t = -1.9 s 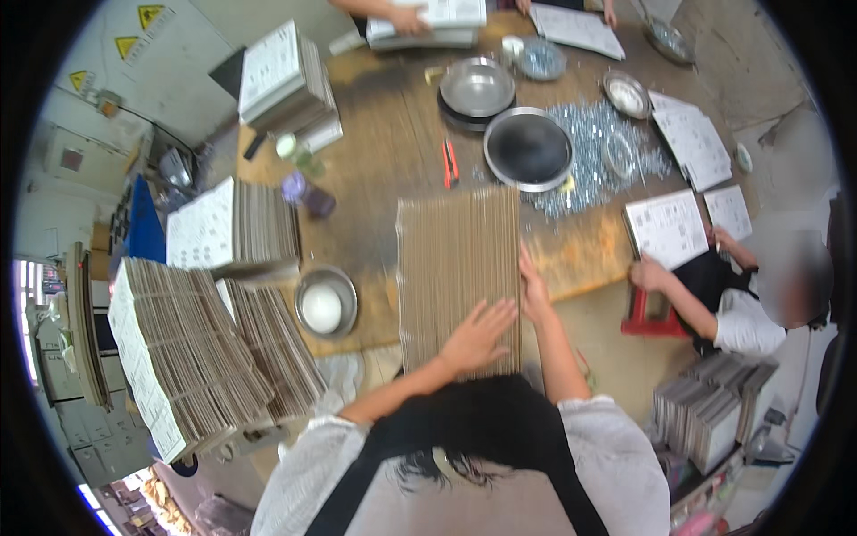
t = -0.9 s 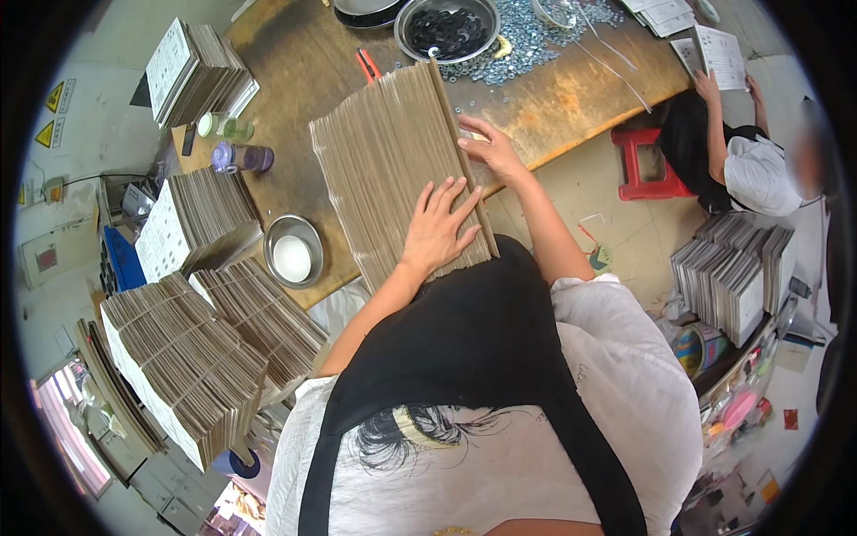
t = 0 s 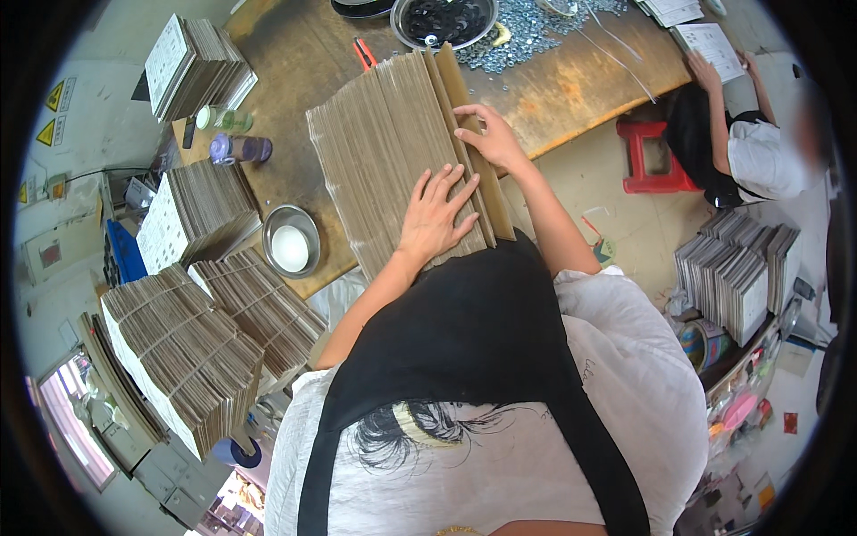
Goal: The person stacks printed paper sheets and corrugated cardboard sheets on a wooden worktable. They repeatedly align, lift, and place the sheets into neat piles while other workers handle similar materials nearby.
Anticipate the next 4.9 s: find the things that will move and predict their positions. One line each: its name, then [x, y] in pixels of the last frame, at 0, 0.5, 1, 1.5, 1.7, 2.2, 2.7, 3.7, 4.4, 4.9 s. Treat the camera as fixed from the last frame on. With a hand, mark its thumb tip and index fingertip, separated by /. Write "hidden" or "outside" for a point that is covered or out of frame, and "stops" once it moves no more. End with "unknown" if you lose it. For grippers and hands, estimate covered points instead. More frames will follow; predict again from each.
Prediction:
left hand: [475, 215]/[479, 178] [468, 213]/[467, 175] [460, 209]/[467, 178] [461, 208]/[468, 177] [461, 208]/[466, 176] [460, 207]/[466, 179] [458, 206]/[465, 180] [450, 210]/[447, 174] [447, 208]/[448, 185] [447, 208]/[449, 184]
right hand: [458, 134]/[457, 111] [452, 138]/[453, 116] [462, 136]/[459, 113] [450, 140]/[452, 120] [451, 141]/[451, 121] [451, 142]/[454, 117] [460, 140]/[459, 122] [455, 139]/[446, 113] [443, 145]/[441, 119] [435, 150]/[441, 123]

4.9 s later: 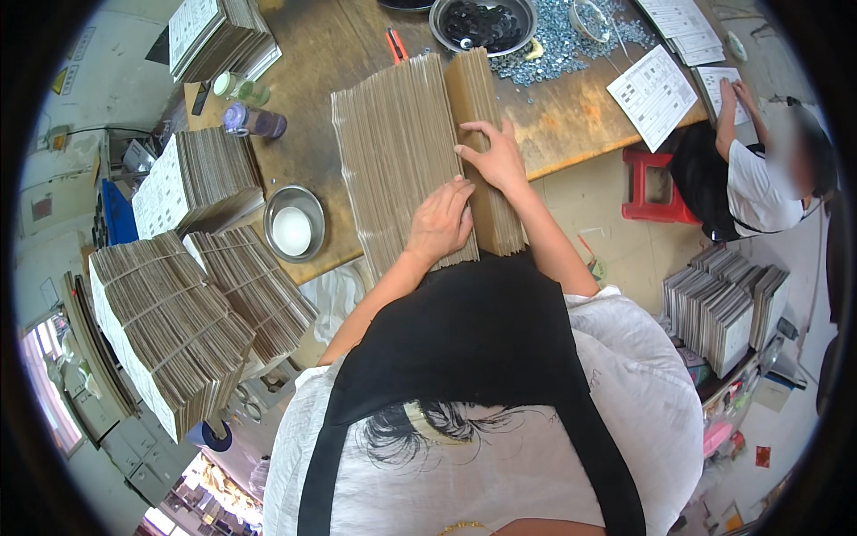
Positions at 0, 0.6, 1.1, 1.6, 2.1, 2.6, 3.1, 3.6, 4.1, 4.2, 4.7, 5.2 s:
left hand: [465, 209]/[471, 186] [465, 208]/[472, 185] [461, 205]/[469, 185] [458, 206]/[465, 188] [460, 207]/[468, 189] [459, 207]/[465, 185] [455, 204]/[462, 185] [453, 204]/[463, 186] [445, 212]/[453, 187] stops
right hand: [459, 151]/[468, 125] [464, 147]/[467, 120] [457, 149]/[464, 126] [455, 151]/[458, 126] [453, 153]/[461, 129] [458, 151]/[458, 125] [454, 154]/[457, 129] [444, 155]/[450, 142] [448, 155]/[451, 142] [450, 155]/[453, 140] [441, 158]/[447, 140] [444, 157]/[449, 127]

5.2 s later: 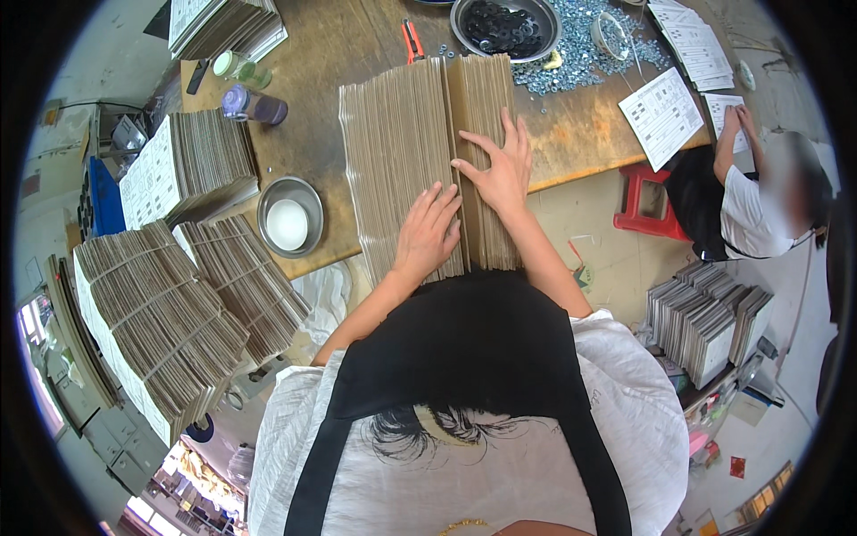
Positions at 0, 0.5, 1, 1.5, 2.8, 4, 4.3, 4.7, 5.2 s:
right hand: [458, 163]/[466, 134] [456, 164]/[461, 135] [444, 162]/[449, 145] [446, 164]/[455, 146] [459, 161]/[458, 142] [442, 157]/[451, 143] stops

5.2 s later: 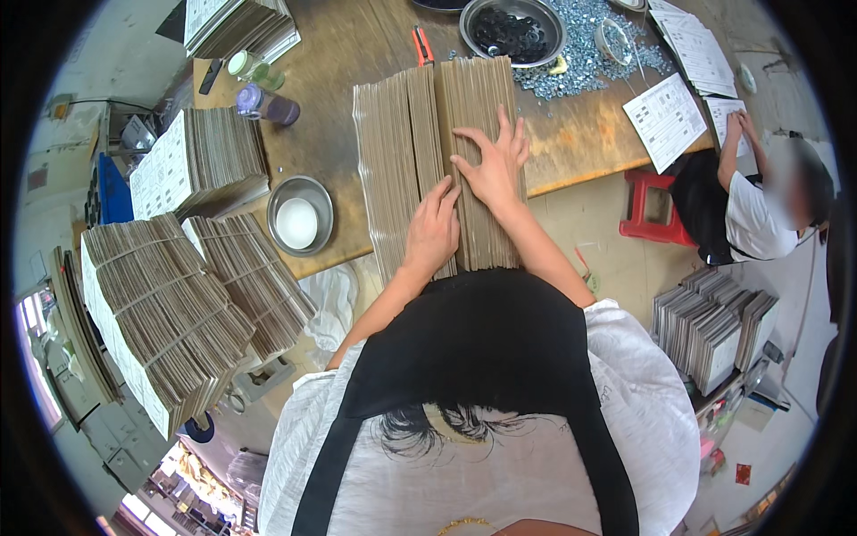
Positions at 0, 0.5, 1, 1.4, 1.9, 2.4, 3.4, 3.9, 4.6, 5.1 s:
thick stack of printed cardboard sheets: [478, 161] [477, 160] [474, 159] [473, 161] [472, 161] [484, 161] [472, 161] [484, 160] [513, 174] [505, 173]
left hand: [452, 214]/[456, 188] [452, 214]/[456, 190] [452, 214]/[456, 192] [451, 214]/[457, 193] [445, 212]/[450, 188] [451, 216]/[461, 194] [448, 220]/[453, 194] [472, 154]/[444, 154] [469, 175]/[481, 180] [473, 167]/[441, 170]
right hand: [453, 158]/[457, 143] [446, 163]/[454, 145] [455, 162]/[452, 148] [441, 165]/[451, 159] [454, 163]/[475, 119] [486, 137]/[544, 101] [457, 164]/[501, 106] [539, 142]/[524, 149] [502, 201]/[509, 164] [502, 227]/[500, 190]

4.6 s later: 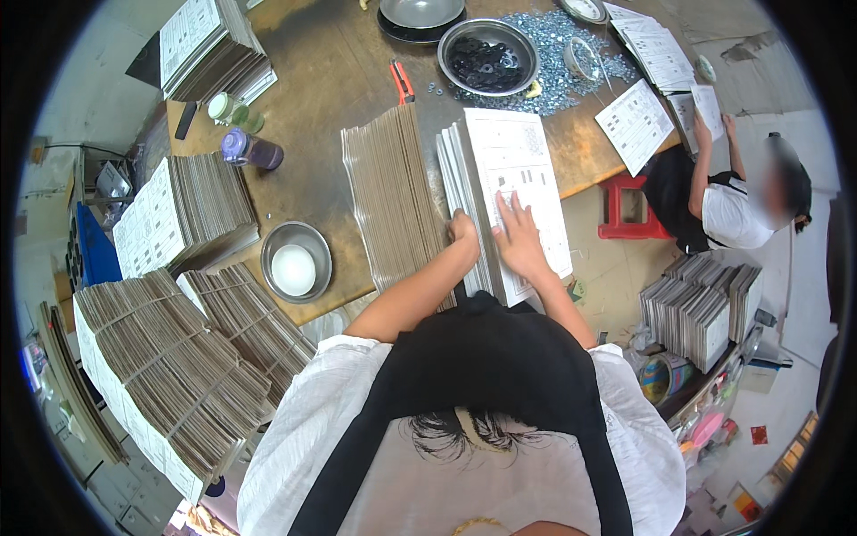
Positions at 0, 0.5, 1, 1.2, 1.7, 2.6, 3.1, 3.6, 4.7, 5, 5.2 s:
thick stack of printed cardboard sheets: [503, 201] [496, 201] [491, 201] [497, 199] [551, 183] stops
stack of brown cardboard sheets: [382, 209] [382, 209] [382, 209] [382, 209] [382, 209] [386, 222] [393, 222] [399, 226] stops
thin stack of brown cardboard sheets: [414, 198] [414, 198] [414, 198] [414, 198] [414, 198] [416, 209] [422, 209] [426, 210] [434, 207] stops
left hand: [456, 204]/[467, 207] [463, 198]/[430, 202] [461, 204]/[427, 200] [471, 204]/[449, 195] [515, 190]/[508, 164] [388, 235]/[360, 226] [429, 238]/[361, 204] stops
right hand: [496, 228]/[499, 192] [496, 252]/[492, 217] [528, 269]/[507, 256] [538, 261]/[522, 245] [569, 241]/[552, 231] [431, 206]/[425, 195] [430, 204]/[428, 193] [440, 200]/[438, 184] [437, 205]/[437, 180] [436, 205]/[428, 181] [429, 208]/[432, 181]

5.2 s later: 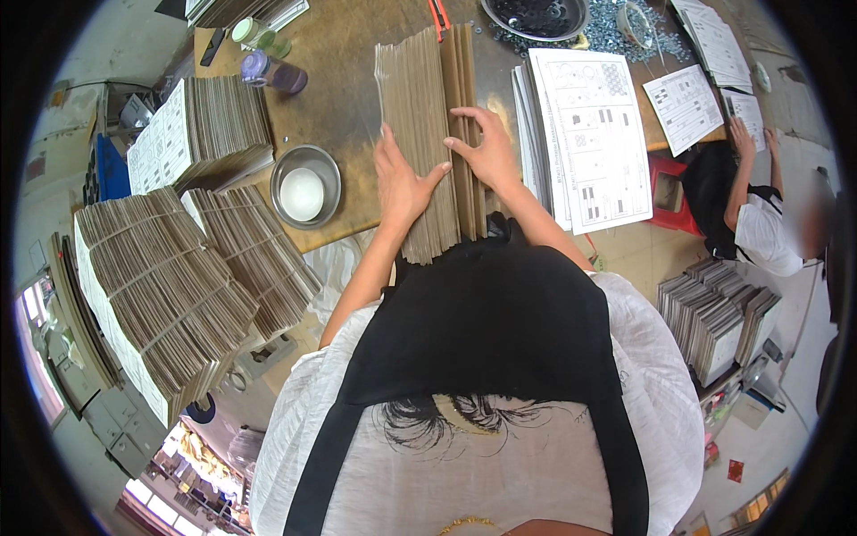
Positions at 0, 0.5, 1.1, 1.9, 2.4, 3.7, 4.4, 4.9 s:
thin stack of brown cardboard sheets: [462, 135] [463, 133] [464, 132] [461, 131] [462, 130] [342, 4] stops
left hand: [446, 166]/[381, 127] [444, 166]/[380, 127] [442, 166]/[381, 127] [440, 164]/[381, 128] [438, 164]/[380, 129] [437, 163]/[381, 126] [431, 170]/[376, 127] [429, 169]/[375, 127]
right hand: [451, 141]/[458, 113] [455, 142]/[460, 111] [445, 145]/[454, 116] [445, 144]/[448, 115] [443, 144]/[451, 115] [472, 151]/[485, 120] [428, 142]/[435, 125] [435, 139]/[442, 121]

